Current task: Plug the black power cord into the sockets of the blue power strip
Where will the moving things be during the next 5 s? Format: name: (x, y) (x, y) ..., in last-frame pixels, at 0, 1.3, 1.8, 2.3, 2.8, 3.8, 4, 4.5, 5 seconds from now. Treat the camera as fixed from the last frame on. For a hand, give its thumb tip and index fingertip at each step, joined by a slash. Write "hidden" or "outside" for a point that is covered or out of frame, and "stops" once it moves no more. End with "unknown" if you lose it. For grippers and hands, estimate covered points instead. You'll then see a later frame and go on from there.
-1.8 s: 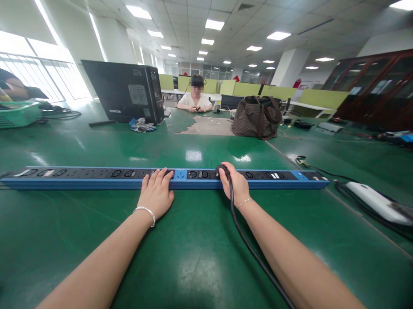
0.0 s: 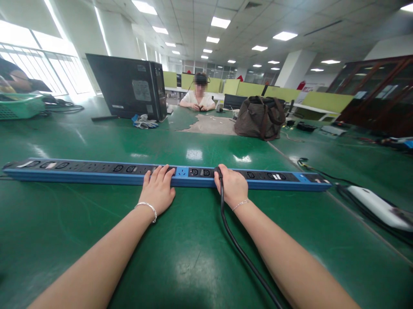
black power cord with plug: (226, 223) (225, 221) (225, 221) (226, 221) (252, 210) (211, 223) (157, 222) (160, 226) (160, 226)
right hand: (217, 173)/(219, 167) (216, 174)/(218, 167) (216, 174)/(218, 167) (215, 173)/(218, 167) (242, 154)/(244, 143) (217, 177)/(211, 165) (219, 174)/(216, 169) stops

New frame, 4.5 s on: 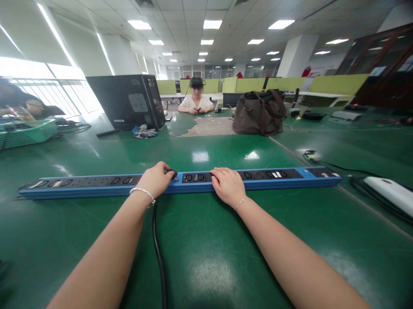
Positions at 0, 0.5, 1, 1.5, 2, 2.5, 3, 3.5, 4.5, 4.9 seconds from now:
black power cord with plug: (155, 235) (156, 236) (163, 237) (164, 239) (165, 239) (165, 239) (168, 238) (134, 244) (129, 249) (127, 248)
left hand: (173, 172)/(169, 173) (175, 173)/(171, 173) (178, 174)/(174, 174) (179, 175)/(176, 174) (180, 176)/(176, 176) (180, 175)/(176, 176) (174, 166)/(170, 166) (148, 170)/(144, 170) (138, 175)/(137, 175) (141, 176)/(138, 176)
right hand: (214, 177)/(210, 173) (214, 176)/(210, 173) (214, 177)/(210, 173) (214, 177)/(210, 173) (205, 187)/(207, 173) (205, 187)/(205, 174) (204, 187)/(204, 175) (201, 190)/(197, 177) unknown

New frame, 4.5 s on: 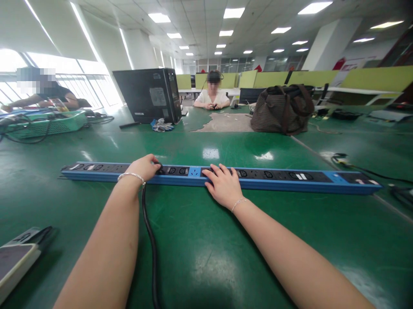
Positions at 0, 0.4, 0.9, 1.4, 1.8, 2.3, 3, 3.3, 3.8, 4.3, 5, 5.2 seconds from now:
black power cord with plug: (150, 232) (148, 231) (148, 230) (150, 231) (150, 231) (150, 230) (141, 224) (133, 224) (110, 229) (79, 233) (82, 251) (83, 259)
left hand: (159, 166)/(157, 166) (162, 167)/(158, 166) (162, 168)/(158, 166) (162, 167)/(159, 166) (161, 167)/(159, 166) (162, 167)/(158, 166) (141, 151)/(137, 150) (124, 150)/(121, 149) (114, 159)/(113, 158) (100, 159)/(97, 159) (104, 162)/(103, 163) (102, 164)/(102, 163)

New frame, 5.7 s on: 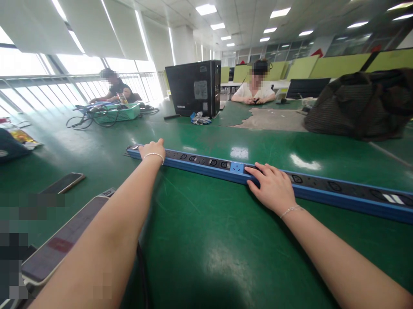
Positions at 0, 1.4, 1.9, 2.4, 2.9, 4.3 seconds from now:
black power cord with plug: (140, 251) (141, 210) (142, 207) (145, 198) (165, 211) (169, 213)
left hand: (161, 148)/(162, 146) (160, 149)/(157, 149) (159, 149)/(155, 148) (149, 129)/(148, 126) (198, 154)/(196, 155) (203, 155)/(200, 156)

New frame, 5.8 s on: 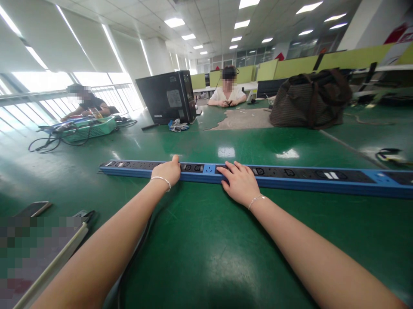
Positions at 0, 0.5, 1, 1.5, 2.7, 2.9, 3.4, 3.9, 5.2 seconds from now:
black power cord with plug: (148, 228) (144, 229) (147, 228) (148, 237) (176, 220) (177, 220) (177, 220) (177, 219) (185, 220)
left hand: (180, 164)/(176, 164) (180, 163)/(177, 163) (180, 164)/(176, 164) (179, 162)/(175, 164) (204, 163)/(204, 162) (205, 163)/(203, 162) (203, 162)/(201, 162) (205, 163)/(202, 162) (213, 165)/(208, 165)
right hand: (223, 180)/(218, 169) (224, 181)/(219, 169) (224, 180)/(219, 169) (224, 180)/(223, 166) (221, 187)/(221, 172) (221, 187)/(220, 172) (221, 186)/(220, 172) (220, 186)/(221, 190) (227, 175)/(229, 167)

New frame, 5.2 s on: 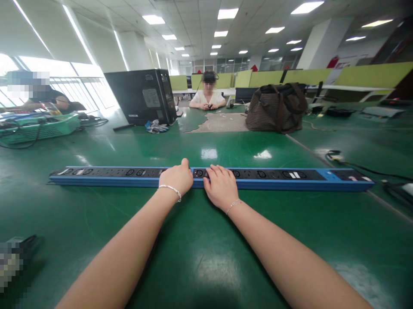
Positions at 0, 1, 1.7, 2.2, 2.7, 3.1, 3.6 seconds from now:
black power cord with plug: (159, 232) (162, 230) (156, 229) (157, 238) (158, 241) (158, 241) (159, 237)
left hand: (190, 169)/(186, 169) (189, 169)/(186, 169) (181, 169)/(186, 170) (180, 182)/(183, 170) stops
right hand: (205, 178)/(207, 170) (200, 191)/(199, 174) (181, 181)/(181, 168) (183, 179)/(181, 168) (183, 178)/(182, 168) (183, 178)/(182, 170) (185, 179)/(181, 167)

